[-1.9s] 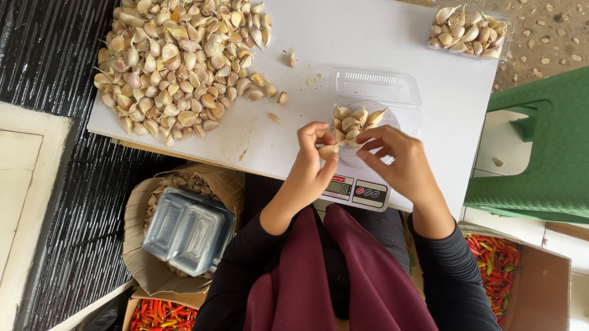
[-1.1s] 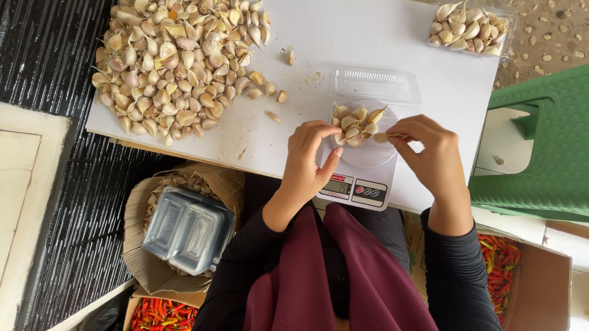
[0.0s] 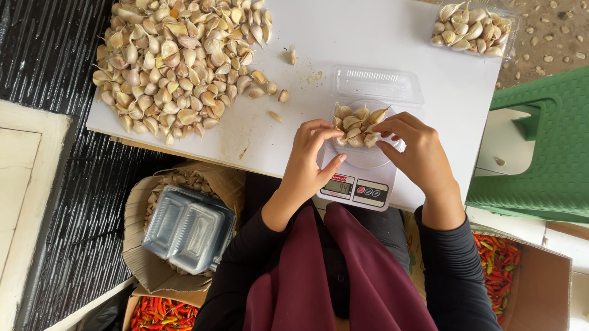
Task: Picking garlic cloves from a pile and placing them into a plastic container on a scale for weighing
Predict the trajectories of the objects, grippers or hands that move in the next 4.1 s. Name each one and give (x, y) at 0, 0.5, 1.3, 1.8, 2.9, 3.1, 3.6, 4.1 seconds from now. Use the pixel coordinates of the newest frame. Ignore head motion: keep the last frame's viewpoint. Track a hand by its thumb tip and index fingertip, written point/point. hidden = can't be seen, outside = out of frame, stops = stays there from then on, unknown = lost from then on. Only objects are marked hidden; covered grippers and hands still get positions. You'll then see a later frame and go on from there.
thin garlic clove: (274, 116) (274, 116) (274, 116) hidden (230, 117) (231, 117) (246, 112) hidden
left hand: (345, 153)/(342, 134) (343, 153)/(344, 135) (288, 138)/(282, 122) (278, 128)/(278, 112) (231, 120)/(234, 108) (236, 118)/(233, 103) (253, 112)/(247, 97) (246, 110)/(258, 129)
right hand: (380, 142)/(377, 131) (389, 131)/(386, 127) (334, 122)/(333, 115) (300, 102)/(291, 100) (262, 100)/(258, 81) (267, 99)/(262, 85) (271, 103)/(265, 91) (270, 127)/(260, 115)

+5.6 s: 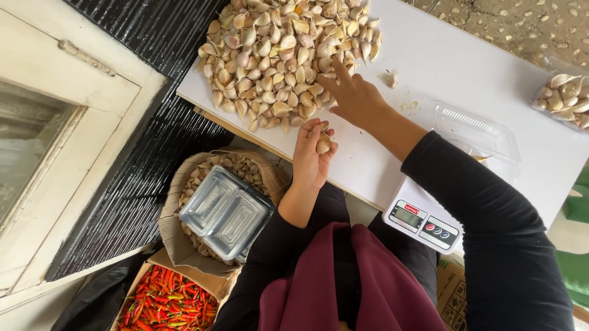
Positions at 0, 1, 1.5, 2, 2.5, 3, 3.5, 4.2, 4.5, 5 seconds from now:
handful of garlic cloves: (323, 141) (325, 140) (327, 142) (336, 145) (338, 141) (318, 144) (300, 145) (310, 149) (316, 147) (317, 148)
left hand: (317, 127)/(318, 122) (316, 127)/(322, 124) (319, 128)/(323, 125) (335, 130)/(334, 124) (330, 122)/(337, 123) (308, 128)/(316, 125) (289, 130)/(298, 127) (300, 134)/(307, 129) (305, 135)/(311, 129) (299, 131)/(318, 132)
right hand: (332, 114)/(319, 76) (353, 133)/(346, 101) (360, 114)/(351, 106) (362, 108)/(359, 102) (352, 122)/(338, 119) (361, 103)/(357, 91) (358, 123)/(343, 113) (354, 135)/(341, 127) (354, 124)/(339, 115) (323, 150)/(310, 140)

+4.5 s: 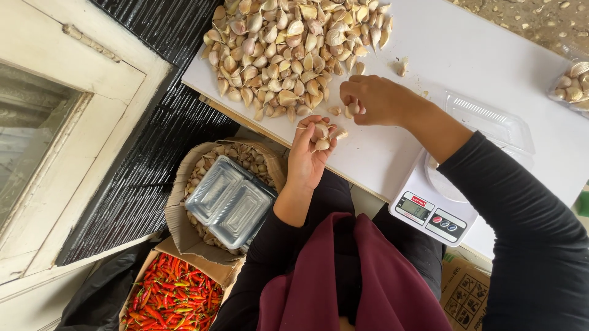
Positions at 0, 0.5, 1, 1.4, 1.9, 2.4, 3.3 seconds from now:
handful of garlic cloves: (321, 137) (323, 138) (309, 138) (311, 137) (320, 137) (307, 136) (317, 138)
long-tipped garlic clove: (341, 134) (341, 134) (341, 134) (341, 134) (341, 134) (341, 134) (354, 142)
left hand: (311, 125)/(317, 119) (305, 121)/(324, 122) (294, 124)/(306, 122) (297, 123)/(307, 120) (302, 121)/(320, 125) (292, 124)/(305, 121) (304, 125)/(316, 121)
right hand: (361, 114)/(346, 105) (328, 140)/(315, 130) (336, 122)/(332, 106) (345, 113)/(340, 105) (323, 139)/(314, 130) (363, 128)/(359, 124) (355, 134)/(353, 136)

